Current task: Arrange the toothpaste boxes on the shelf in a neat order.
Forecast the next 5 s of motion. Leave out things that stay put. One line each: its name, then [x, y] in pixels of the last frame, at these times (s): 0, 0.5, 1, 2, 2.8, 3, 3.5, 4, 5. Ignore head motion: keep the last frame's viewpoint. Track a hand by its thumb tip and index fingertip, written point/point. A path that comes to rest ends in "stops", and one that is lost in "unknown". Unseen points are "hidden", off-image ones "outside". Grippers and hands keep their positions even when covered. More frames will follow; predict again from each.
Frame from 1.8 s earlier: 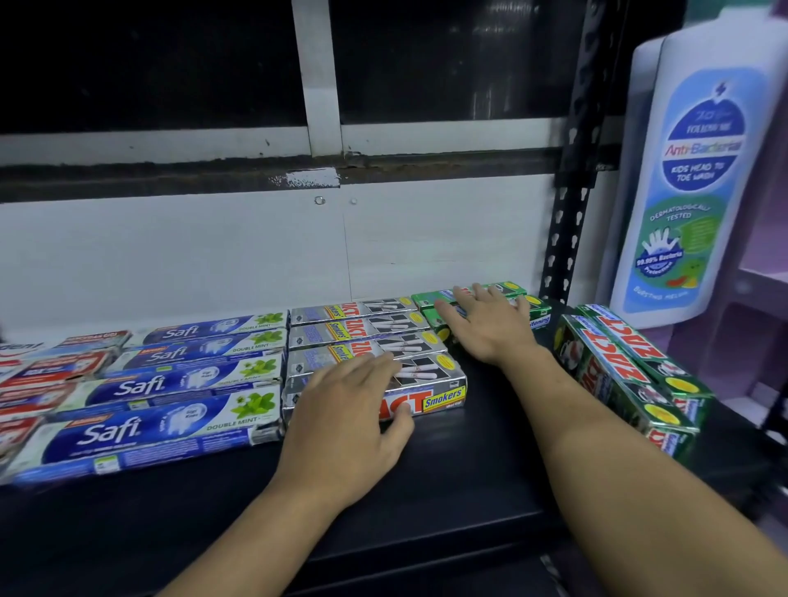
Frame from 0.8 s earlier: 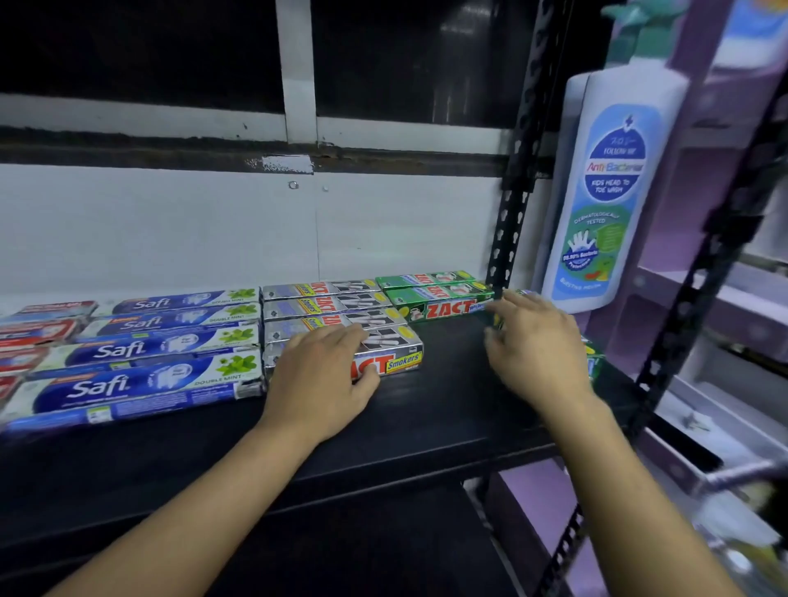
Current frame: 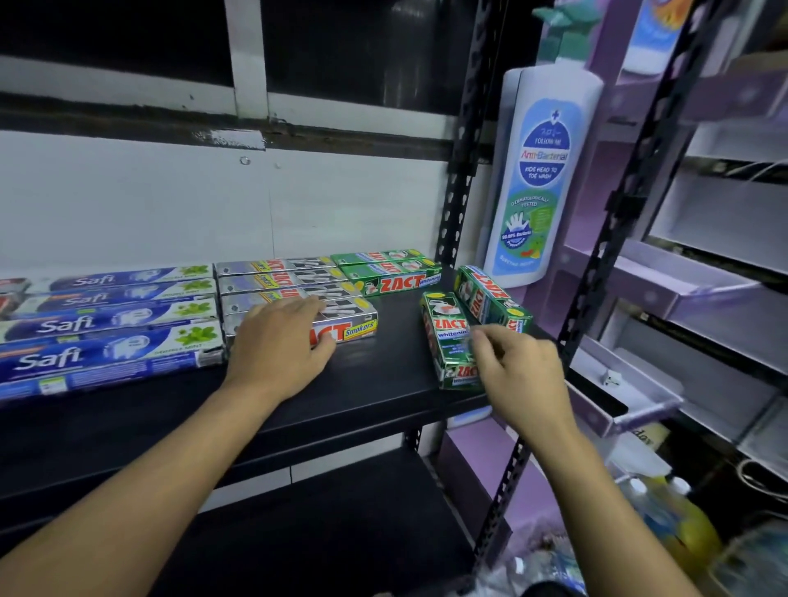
green Zact toothpaste box: [448, 338] [451, 339] [451, 339] [421, 292] [410, 285] stops
green Zact toothpaste box: [492, 303] [504, 312] [523, 322] [528, 324] [528, 324] [528, 324] [528, 324] [528, 324] [513, 327]
right hand: [483, 332]/[479, 343] [524, 341]/[526, 313] [529, 353]/[543, 312] [397, 309]/[402, 287] [389, 297]/[401, 272] [386, 295]/[397, 277] [384, 297]/[396, 276] [387, 299]/[403, 273] [526, 337]/[523, 327]

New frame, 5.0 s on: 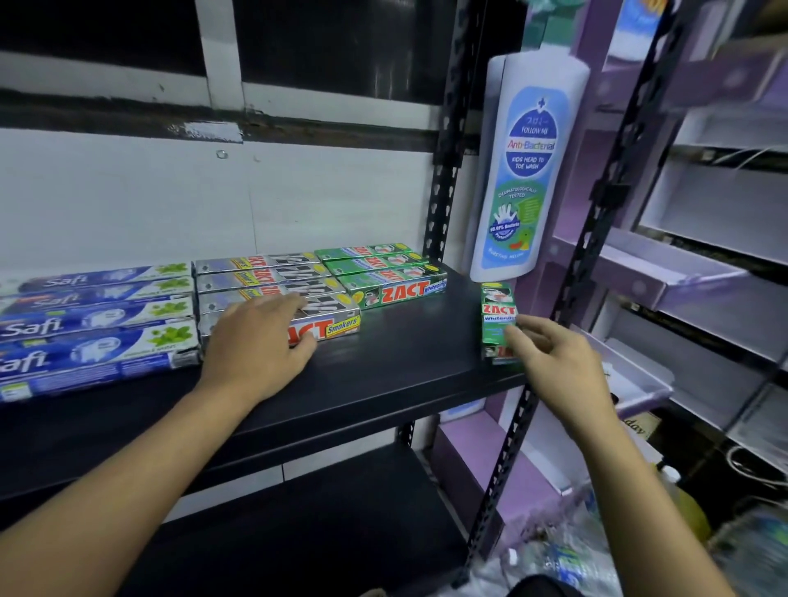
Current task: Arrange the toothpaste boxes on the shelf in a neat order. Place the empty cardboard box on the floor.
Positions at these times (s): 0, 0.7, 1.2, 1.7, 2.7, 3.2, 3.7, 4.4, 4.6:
green Zact toothpaste box: [499, 320] [463, 322] [428, 308] [414, 299] [416, 300] [413, 301] [415, 310] stops
left hand: [313, 333]/[303, 301] [312, 329]/[304, 298] [310, 326]/[303, 298] [304, 323]/[303, 299] [299, 321]/[306, 305] [304, 322]/[306, 303] [285, 433]/[277, 387] outside outside
right hand: [510, 331]/[508, 320] [455, 342]/[439, 309] [398, 322]/[388, 292] [388, 316]/[388, 278] [390, 313]/[401, 279] [390, 313]/[402, 278] [333, 409]/[334, 360] outside outside

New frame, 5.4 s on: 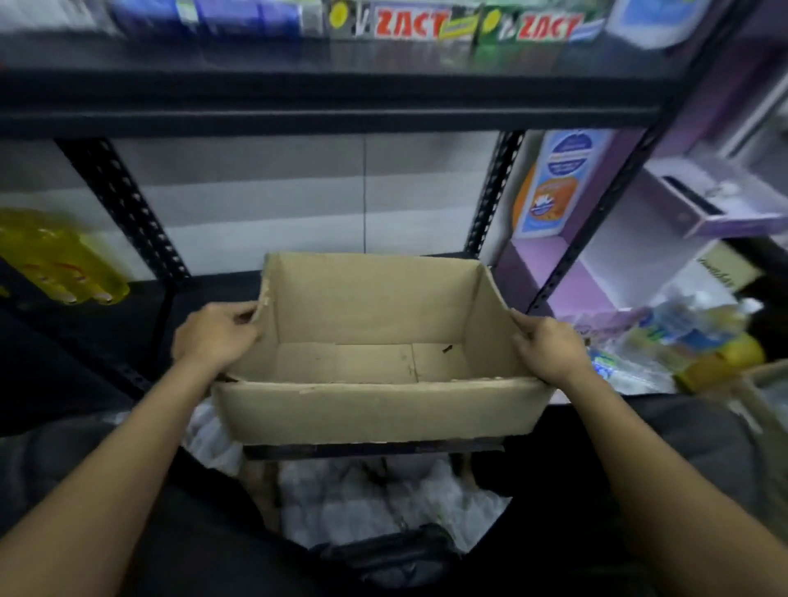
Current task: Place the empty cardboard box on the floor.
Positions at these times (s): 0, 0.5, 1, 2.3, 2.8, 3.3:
empty brown cardboard box: [379, 351] [591, 330] outside outside outside outside
left hand: [268, 318]/[267, 303] [440, 232]/[445, 204] [761, 196]/[728, 198] [554, 415]/[542, 383] [550, 420]/[532, 389] [570, 432]/[555, 429]
right hand: [517, 335]/[507, 307] outside outside outside [705, 576]/[748, 566] [759, 560]/outside

